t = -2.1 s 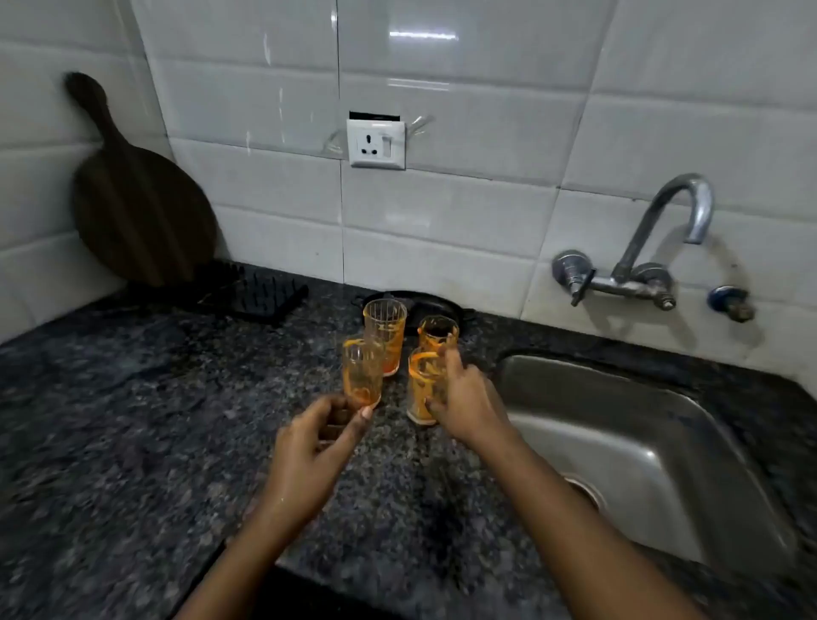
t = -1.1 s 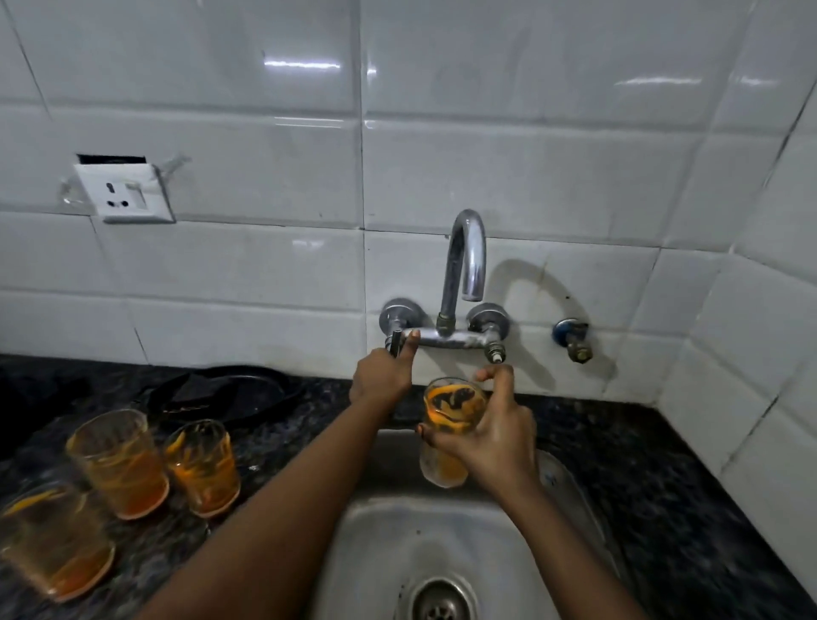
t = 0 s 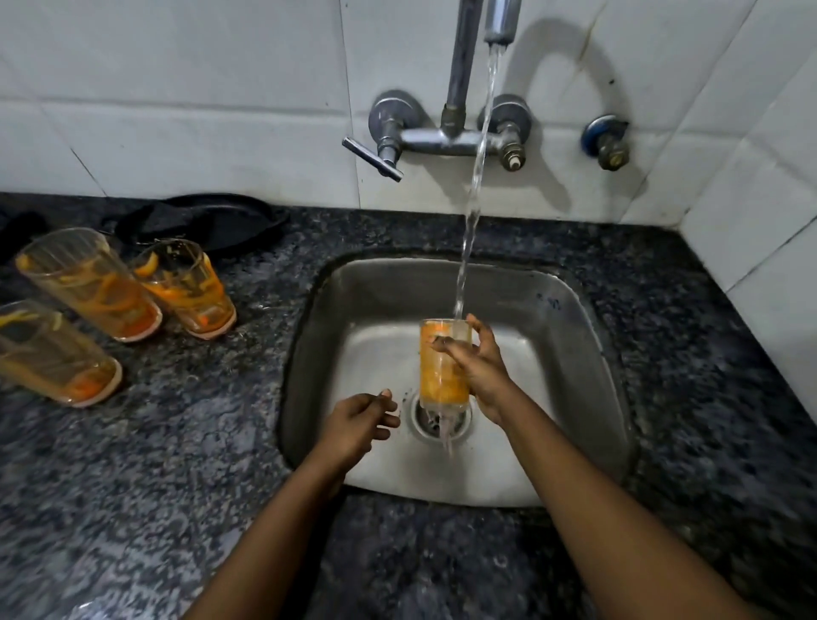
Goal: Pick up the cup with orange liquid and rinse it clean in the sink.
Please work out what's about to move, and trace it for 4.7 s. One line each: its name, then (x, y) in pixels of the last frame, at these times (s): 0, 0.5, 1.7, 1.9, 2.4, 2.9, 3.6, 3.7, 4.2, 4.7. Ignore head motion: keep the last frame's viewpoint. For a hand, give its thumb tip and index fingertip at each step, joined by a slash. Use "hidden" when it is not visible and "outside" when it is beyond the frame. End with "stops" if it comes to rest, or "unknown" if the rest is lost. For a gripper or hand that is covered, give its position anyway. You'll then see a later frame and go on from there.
clear drinking glass: (444, 363) (442, 393) (455, 304) (460, 313) (458, 341) (457, 325) (458, 325) (455, 330) (453, 320) (455, 304)
left hand: (387, 389)/(399, 408) (396, 390)/(406, 410) (464, 283)/(480, 287) (453, 273)/(461, 292) (467, 278)/(466, 311) (468, 274)/(456, 294) (466, 277)/(452, 291) (470, 278)/(455, 294) (455, 267)/(450, 289) (438, 347)/(469, 308)
right hand: (435, 343)/(462, 318) (422, 369)/(426, 390) (446, 325)/(461, 281) (440, 308)/(458, 282) (437, 368)/(453, 333) (442, 358)/(473, 319) (436, 344)/(441, 327) (437, 360)/(468, 319) (441, 355)/(465, 317) (466, 324)/(459, 274)

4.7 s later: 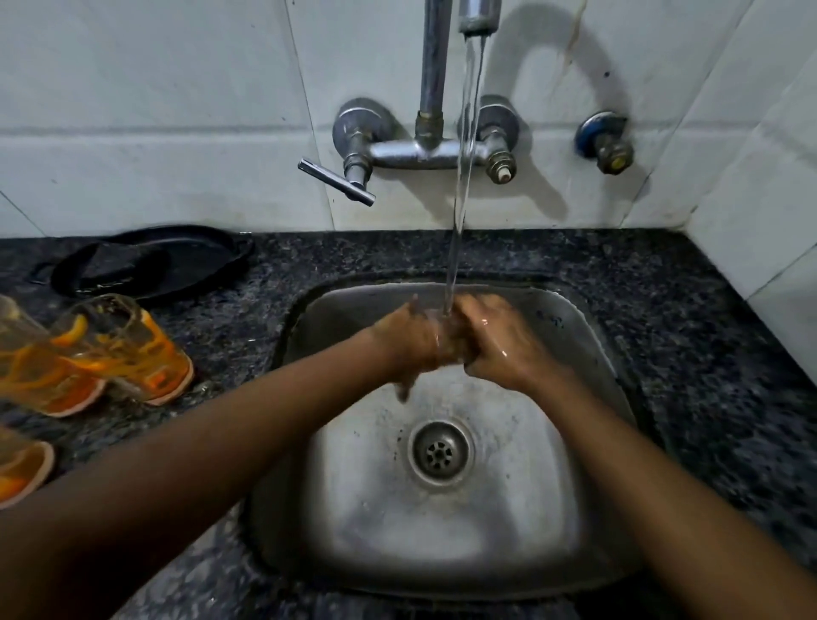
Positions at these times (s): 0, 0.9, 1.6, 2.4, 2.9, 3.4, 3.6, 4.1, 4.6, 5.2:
clear drinking glass: (447, 337) (463, 357) (450, 328) (459, 316) (473, 307) (484, 300) (477, 294) (464, 328) (460, 324) (454, 279)
left hand: (431, 389)/(464, 339) (447, 284)/(448, 306) (372, 273)/(404, 280) (457, 315)/(470, 310) (478, 328)/(482, 315) (481, 288)/(483, 287) (470, 245)/(474, 276) (462, 255)/(461, 282) (472, 257)/(460, 283) (381, 194)/(340, 194)
right hand: (462, 360)/(449, 303) (442, 399)/(436, 355) (424, 364)/(439, 301) (484, 336)/(468, 277) (449, 346)/(450, 269) (457, 331)/(472, 270) (450, 298)/(480, 277) (435, 366)/(449, 292) (427, 357)/(448, 320) (429, 324)/(440, 254)

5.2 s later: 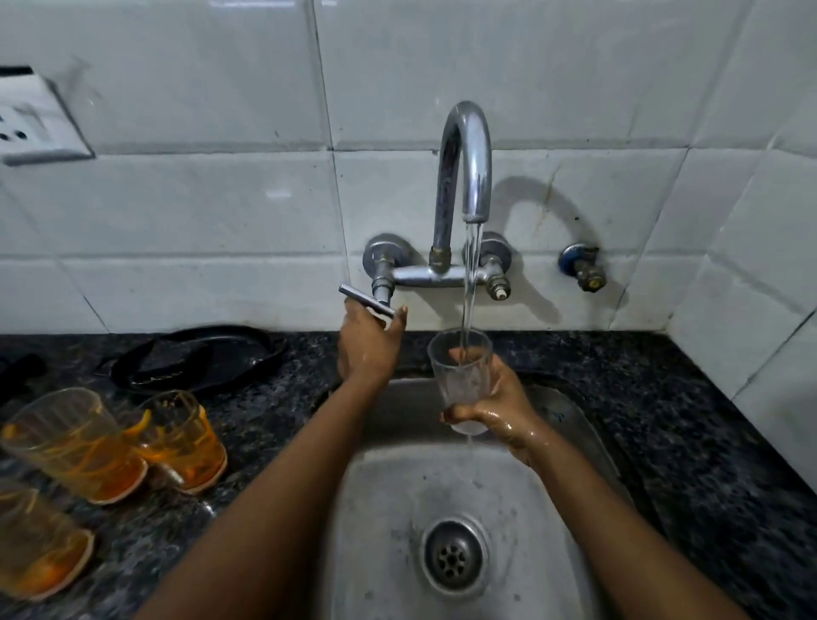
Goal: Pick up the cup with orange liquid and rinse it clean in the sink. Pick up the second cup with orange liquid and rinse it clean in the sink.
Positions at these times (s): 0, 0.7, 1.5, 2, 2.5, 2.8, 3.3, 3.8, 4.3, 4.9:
clear drinking glass: (463, 381) (468, 383) (471, 440) (319, 397) outside outside outside stops
clear drinking glass: (36, 543) (36, 543) (36, 543) (36, 543) (36, 543) (36, 543) (36, 543) (36, 543) (36, 543) (151, 533)
chrome tap lever handle: (368, 302) (368, 297) (380, 290) stops
left hand: (402, 309)/(368, 308) (400, 300)/(380, 305) (447, 464)/(467, 472) (280, 420)/(277, 426) outside outside outside outside outside outside
right hand: (442, 421)/(451, 359) (444, 425)/(458, 358) (494, 487)/(464, 403) (248, 446)/(301, 344) outside outside outside outside outside/(24, 498) (64, 572)/(145, 570)

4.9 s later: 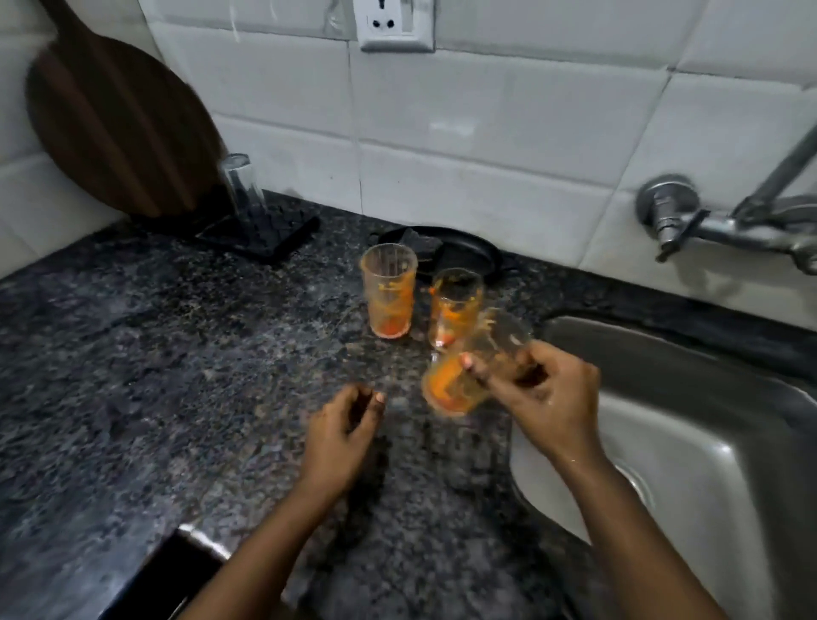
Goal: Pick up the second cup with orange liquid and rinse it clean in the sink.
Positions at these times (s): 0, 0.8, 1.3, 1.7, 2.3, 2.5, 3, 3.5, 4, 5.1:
clear drinking glass: (475, 364) (757, 348) (745, 379) (726, 393) (737, 396) (741, 370) (741, 381) (718, 398) (720, 388) (737, 361)
left hand: (380, 394)/(385, 408) (680, 205)/(654, 260) (628, 374)/(640, 400) (730, 362)/(725, 370) (749, 408)/(739, 418) (782, 339)/(784, 368) (764, 310)/(770, 343) (724, 324)/(719, 349) (694, 330)/(717, 360) (789, 283)/(777, 323)
right hand: (467, 362)/(505, 384) (758, 337)/(803, 314) (740, 381)/(780, 339) (694, 423)/(721, 370) (704, 422)/(735, 341) (700, 386)/(748, 334) (744, 409)/(755, 328) (729, 413)/(708, 402) (738, 426)/(757, 389) (714, 383)/(767, 302)

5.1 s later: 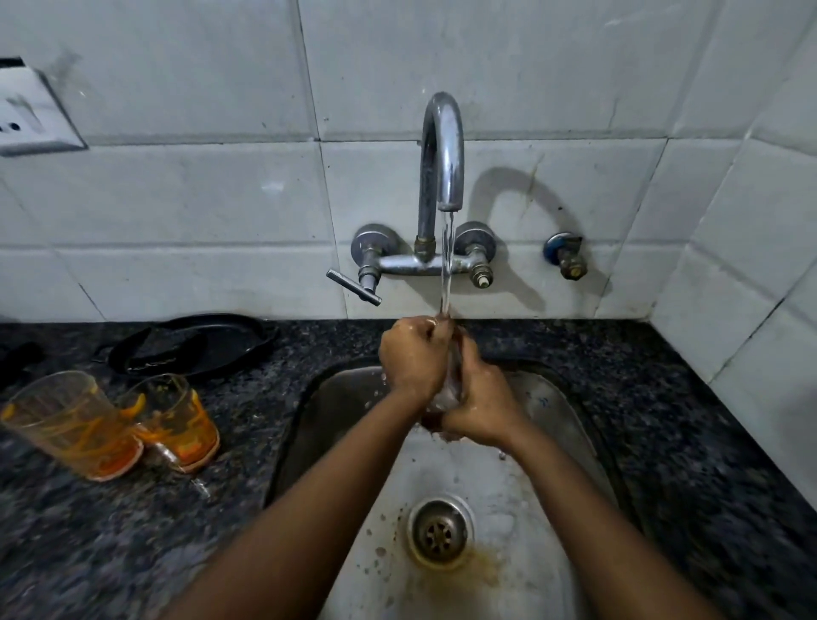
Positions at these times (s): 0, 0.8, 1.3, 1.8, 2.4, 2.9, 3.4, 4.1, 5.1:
clear drinking glass: (447, 381) (457, 376) (450, 366) (452, 376) (452, 359) (456, 350) (458, 386) (456, 377) (421, 357)
left hand: (445, 306)/(449, 343) (464, 310)/(458, 342) (467, 307)/(443, 328) (458, 315)/(438, 341) (451, 449)/(485, 383) (456, 330)/(468, 349) (423, 320)/(438, 338) (445, 295)/(446, 330) (395, 333)/(401, 322)
right hand: (424, 414)/(448, 323) (442, 417)/(477, 370) (416, 408)/(449, 353) (432, 410)/(433, 384) (452, 394)/(446, 329) (468, 376)/(477, 313) (443, 414)/(448, 366) (433, 412)/(431, 386) (452, 302)/(437, 338)

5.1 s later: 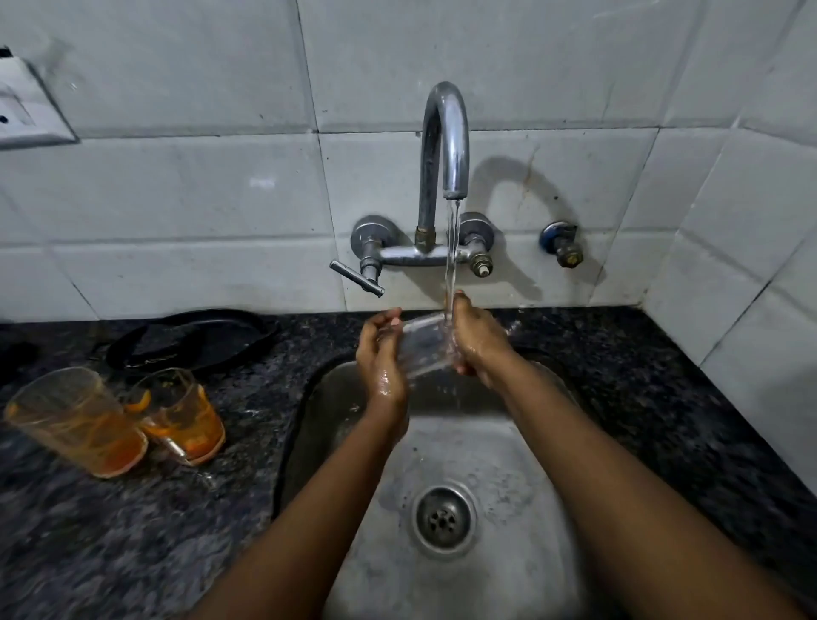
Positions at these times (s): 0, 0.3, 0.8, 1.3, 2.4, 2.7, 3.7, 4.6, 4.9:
clear drinking glass: (425, 345) (438, 353) (488, 355) (463, 354) (465, 339) (445, 350) (414, 365) (256, 349) outside
chrome tap lever handle: (357, 277) (357, 277) (357, 277) (357, 277) (357, 277) (357, 277) (359, 271) (215, 300) (104, 321)
left hand: (400, 322)/(406, 311) (398, 319)/(417, 312) (475, 296)/(479, 311) (417, 275)/(457, 283) (463, 317)/(465, 333) (441, 280)/(443, 322) (381, 276)/(351, 275) (127, 493)/(121, 524) outside
right hand: (455, 291)/(439, 327) (471, 319)/(447, 346) (477, 389)/(512, 332) (448, 400)/(461, 336) (451, 378)/(468, 305) (415, 386)/(444, 298) (428, 388)/(419, 340) (266, 382)/(220, 312) outside

